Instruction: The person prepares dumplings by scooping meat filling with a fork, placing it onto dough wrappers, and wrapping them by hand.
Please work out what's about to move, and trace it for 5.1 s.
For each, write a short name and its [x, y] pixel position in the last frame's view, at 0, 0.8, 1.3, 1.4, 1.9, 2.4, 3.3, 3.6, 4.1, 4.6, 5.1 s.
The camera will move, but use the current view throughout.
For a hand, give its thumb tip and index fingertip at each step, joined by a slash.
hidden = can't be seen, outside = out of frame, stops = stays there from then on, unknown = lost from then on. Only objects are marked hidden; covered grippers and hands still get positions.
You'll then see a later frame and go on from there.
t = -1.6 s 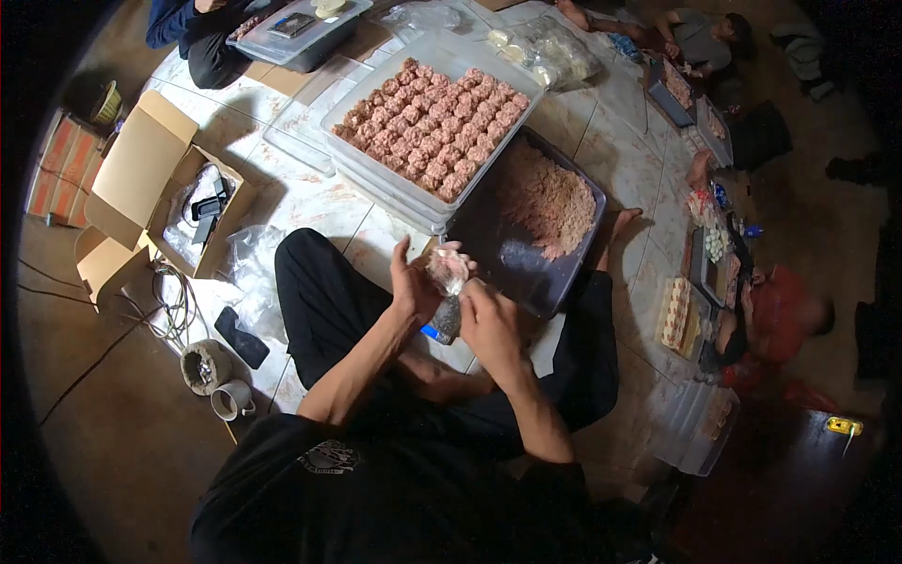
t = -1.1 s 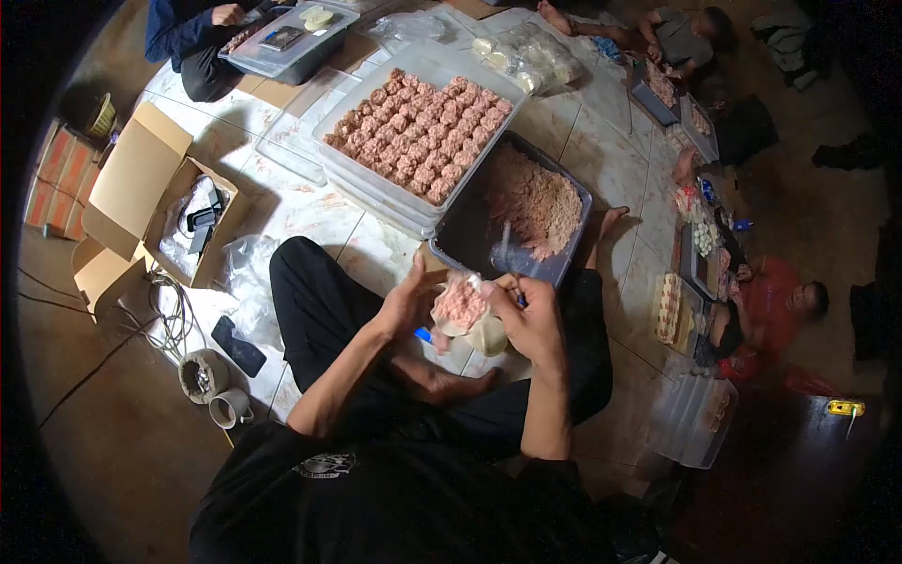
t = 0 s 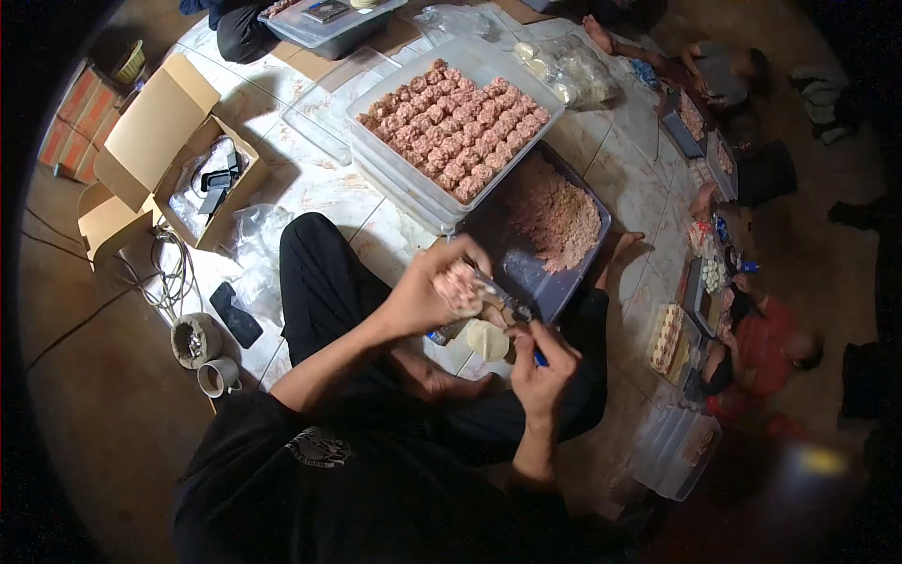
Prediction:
metal fork with blue handle: [513, 310] [505, 319] [537, 310] [518, 307] [484, 326] [495, 335] [554, 219] [547, 202] [540, 246] [511, 308] [500, 320]
meat dumpling in wrapper: [458, 288] [461, 271] [472, 285] [463, 287] [466, 307] [453, 304] stops
meat dumpling in wrapper: hidden hidden hidden hidden hidden hidden [408, 281] [419, 281] [422, 253] [469, 284] [465, 295]
left hand: [492, 314]/[478, 277] [498, 309]/[472, 284] [483, 305]/[474, 286] [481, 310]/[479, 289] [492, 312]/[470, 303] [453, 310]/[459, 295] [416, 288]/[425, 279] [423, 285]/[428, 274] [425, 272]/[444, 250] [468, 276]/[484, 263] [444, 278]/[458, 270]
right hand: [518, 329]/[514, 322] [525, 332]/[523, 329] [542, 324]/[539, 319] [542, 318]/[537, 318] [522, 333]/[531, 337] [492, 348]/[497, 350] [539, 222]/[547, 221] [529, 202]/[532, 207] [541, 249]/[545, 257] [514, 321]/[517, 327] [511, 333]/[514, 338]

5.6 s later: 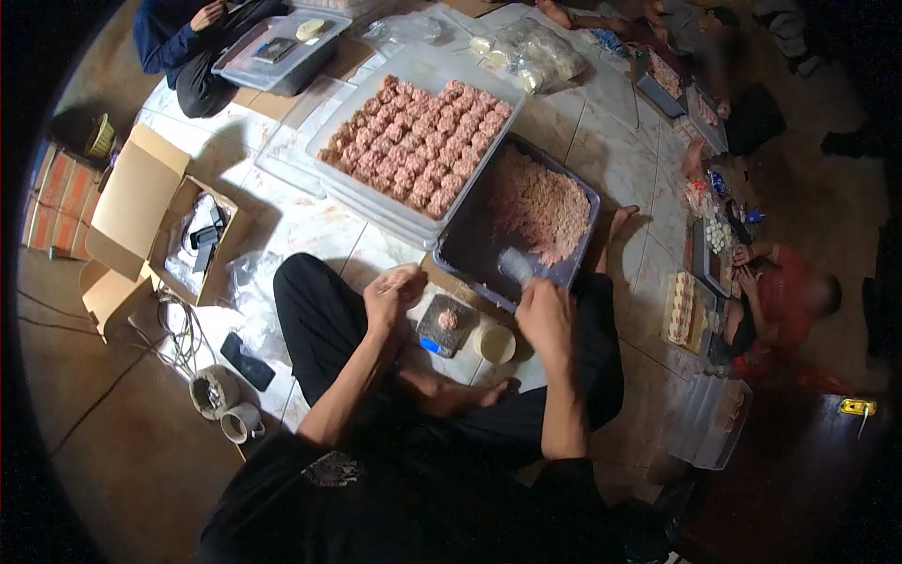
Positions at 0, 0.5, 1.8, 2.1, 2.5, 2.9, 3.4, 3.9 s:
metal fork with blue handle: [521, 272] hidden [485, 286] [480, 253] [493, 333] [496, 330] [521, 332] [524, 321]
meat dumpling in wrapper: [404, 282] [407, 279] [451, 317] [453, 312] [457, 304] [449, 289] [445, 316] [442, 299]
left hand: [415, 270]/[421, 276] [384, 257]/[411, 262] [407, 268]/[464, 293] [458, 328]/[464, 307] [472, 321]/[465, 294] [483, 335]/[459, 276] [483, 336]/[462, 304] [476, 332]/[459, 301]
right hand: [520, 287]/[521, 292] [498, 196]/[506, 194] [472, 301]/[483, 308] [480, 285]/[486, 291] [490, 328]/[487, 315] [499, 343]/[497, 333] [519, 348]/[516, 342] [522, 349]/[523, 346]

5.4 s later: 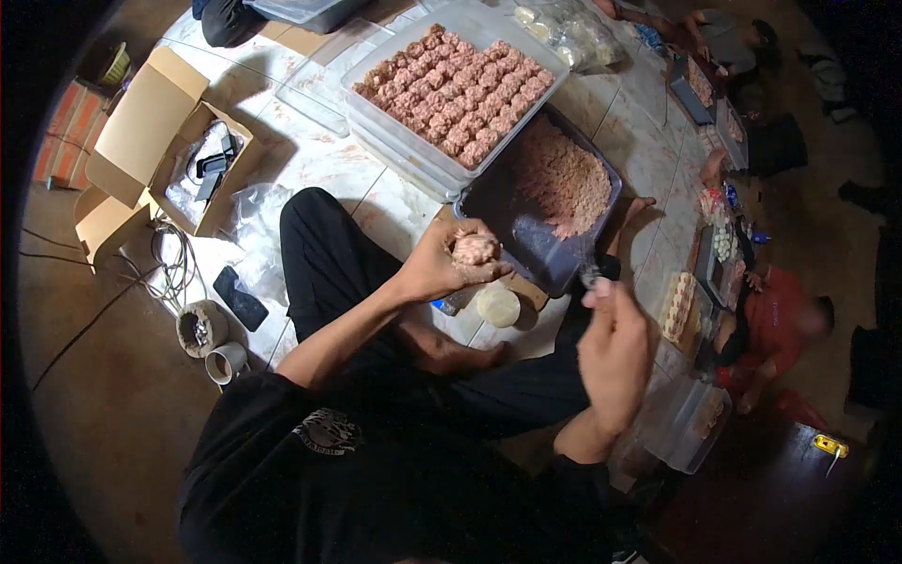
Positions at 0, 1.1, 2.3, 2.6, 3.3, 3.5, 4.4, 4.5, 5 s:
metal fork with blue handle: [592, 278] [527, 229] [519, 238] [519, 238] [519, 238] [519, 238] [522, 235] [514, 226] [529, 188]
meat dumpling in wrapper: hidden hidden [450, 277] [447, 258] hidden hidden [478, 45] stops
meat dumpling in wrapper: [474, 250] [425, 270] hidden hidden hidden hidden [487, 38] stops
left hand: [511, 271]/[493, 261] [447, 270]/[431, 260] [413, 222]/[415, 227] [406, 220]/[407, 232] [406, 214]/[411, 220] [406, 216]/[412, 223] [504, 330]/[508, 320] [496, 324]/[503, 320] [489, 320]/[493, 313]
right hand: [581, 295]/[578, 303] [537, 201]/[535, 191] [458, 274]/[467, 250] [441, 280]/[438, 261] [454, 16]/[490, 31] [453, 15]/[481, 37] [514, 241]/[524, 237] [511, 234]/[516, 228] [520, 191]/[519, 197]

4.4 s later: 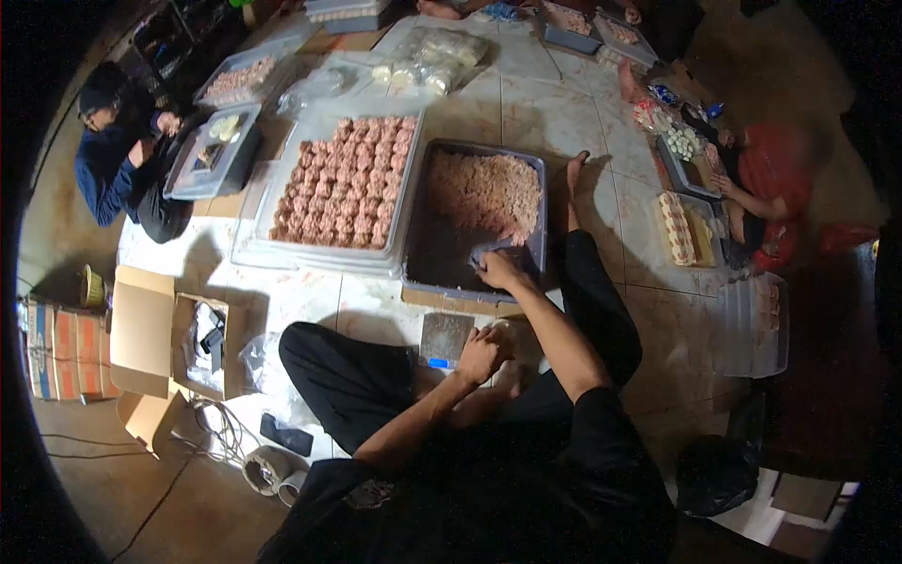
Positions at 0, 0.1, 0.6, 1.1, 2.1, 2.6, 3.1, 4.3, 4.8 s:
metal fork with blue handle: [481, 265] [472, 260] [459, 223] [464, 221] [472, 295] [465, 274] [472, 279] [448, 270] [512, 286]
meat dumpling in wrapper: hidden hidden [495, 337] [437, 316] [404, 293] [438, 259] [439, 265] [448, 296] [497, 313]
left hand: [509, 357]/[509, 345] [499, 355]/[505, 348] [491, 355]/[493, 346] [423, 305]/[438, 301] [402, 274]/[412, 284] [405, 247]/[435, 240] [423, 251]/[440, 248] [427, 280]/[455, 279] [514, 368]/[512, 343]
right hand: [478, 274]/[485, 265] [475, 268]/[477, 261] [453, 230]/[458, 236] [467, 230]/[472, 235] [488, 308]/[484, 293] [474, 288]/[472, 280] [491, 291]/[486, 283] [450, 288]/[461, 287] [508, 308]/[519, 307]

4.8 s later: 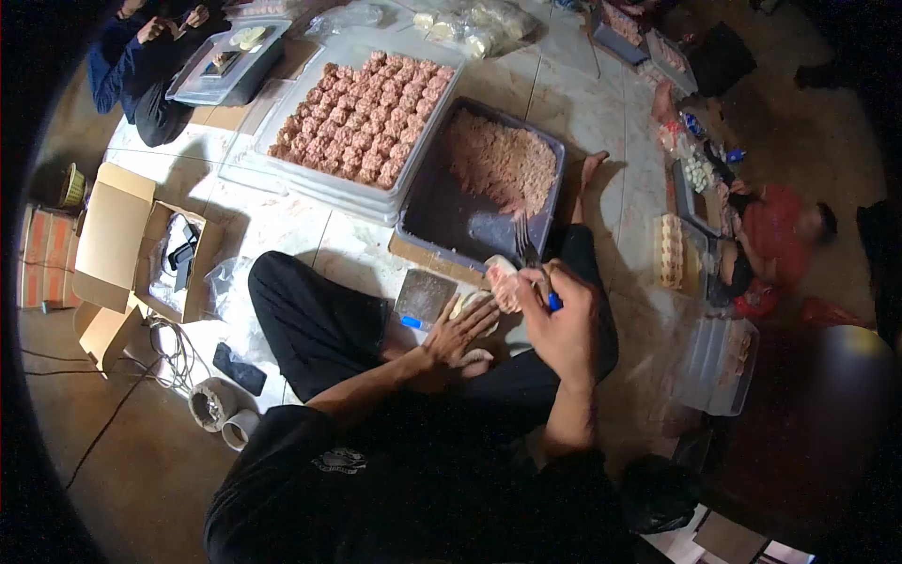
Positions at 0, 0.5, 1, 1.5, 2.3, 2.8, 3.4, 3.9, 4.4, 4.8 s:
metal fork with blue handle: [531, 261] [479, 298] [469, 296] [479, 293] [446, 293] [433, 283] [441, 297] [475, 289] [464, 316] [486, 294]
meat dumpling in wrapper: [506, 285] [437, 260] [432, 257] [421, 261] [430, 267] [415, 268] [431, 280] [387, 250] [418, 297] [418, 297]
left hand: [493, 344]/[495, 319] [445, 255]/[431, 240] [481, 287]/[444, 249] [464, 289]/[437, 273] [439, 279]/[430, 268] [451, 271]/[427, 269] [439, 284]/[425, 271] [412, 257]/[396, 255] [429, 302]/[413, 265] [465, 327]/[455, 338]
right hand: [519, 282]/[530, 285] [487, 291]/[486, 285] [481, 305]/[478, 298] [502, 302]/[497, 299] [467, 310]/[475, 310] [459, 305]/[459, 302] [468, 317]/[466, 309] [476, 301]/[497, 299] [473, 331]/[480, 330] [486, 309]/[493, 308]

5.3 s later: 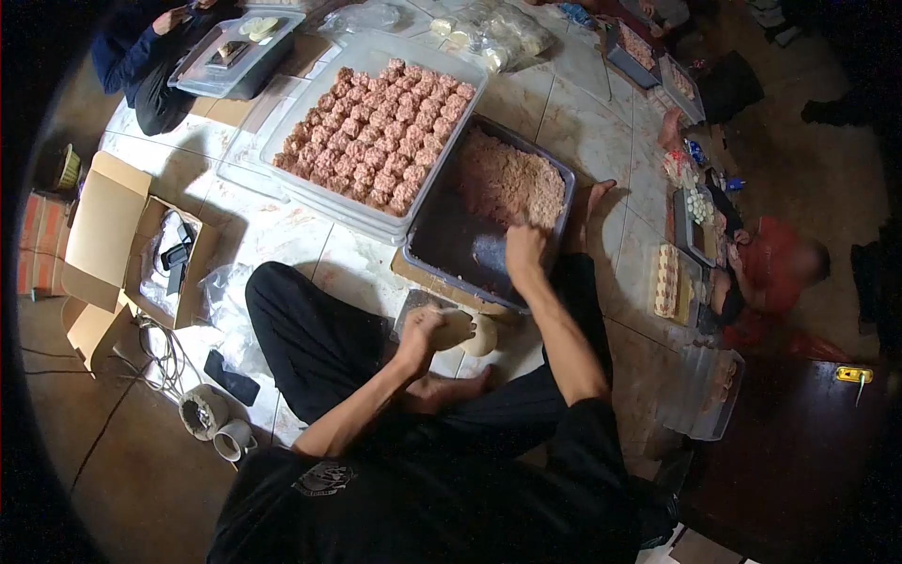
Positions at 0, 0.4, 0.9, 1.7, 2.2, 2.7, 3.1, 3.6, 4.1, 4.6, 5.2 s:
metal fork with blue handle: [519, 221] [510, 231] [493, 273] [450, 306] [450, 305] [460, 261] [538, 237] [506, 292] [504, 314] [538, 304] [476, 310]
meat dumpling in wrapper: [452, 329] [403, 290] [427, 266] [425, 293] [418, 281] [442, 298] [445, 245] [465, 260] [469, 281] [461, 276] [452, 279]
left hand: [441, 316]/[447, 321] [407, 286]/[420, 272] [423, 247]/[434, 246] [381, 249]/[430, 270] [369, 246]/[429, 249] [406, 246]/[461, 256] [474, 255]/[459, 242] [486, 274]/[471, 245] [494, 312]/[485, 277] [491, 310]/[471, 277] [459, 285]/[448, 275]
right hand: [518, 233]/[517, 238] [519, 227]/[520, 233] [506, 281]/[503, 270] [458, 316]/[459, 312] [468, 306]/[471, 302] [454, 286]/[459, 288] [540, 254]/[534, 249] [510, 297]/[507, 291] [503, 321]/[501, 314] [542, 328]/[540, 319] [491, 320]/[497, 323]

